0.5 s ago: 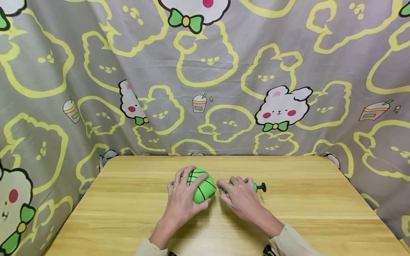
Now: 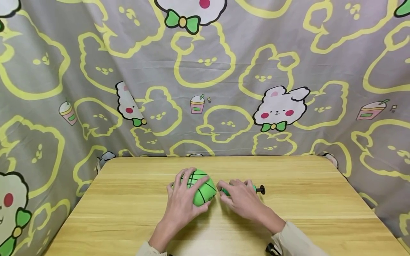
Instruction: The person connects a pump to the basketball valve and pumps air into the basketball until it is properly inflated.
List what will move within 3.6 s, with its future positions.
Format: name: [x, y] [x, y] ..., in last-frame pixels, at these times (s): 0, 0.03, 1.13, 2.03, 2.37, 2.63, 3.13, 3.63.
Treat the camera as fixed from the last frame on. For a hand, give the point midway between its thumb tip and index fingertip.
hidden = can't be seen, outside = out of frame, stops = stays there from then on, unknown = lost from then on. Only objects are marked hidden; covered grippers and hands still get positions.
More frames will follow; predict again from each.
small green basketball: [198, 188] [198, 188] [188, 187] [196, 188] [199, 189] [201, 189] stops
green hand pump with black handle: [243, 189] [244, 189] hidden [252, 200] stops
left hand: [209, 191] [209, 191] [197, 184] [201, 187] [203, 189] [204, 190] [206, 191] [207, 194]

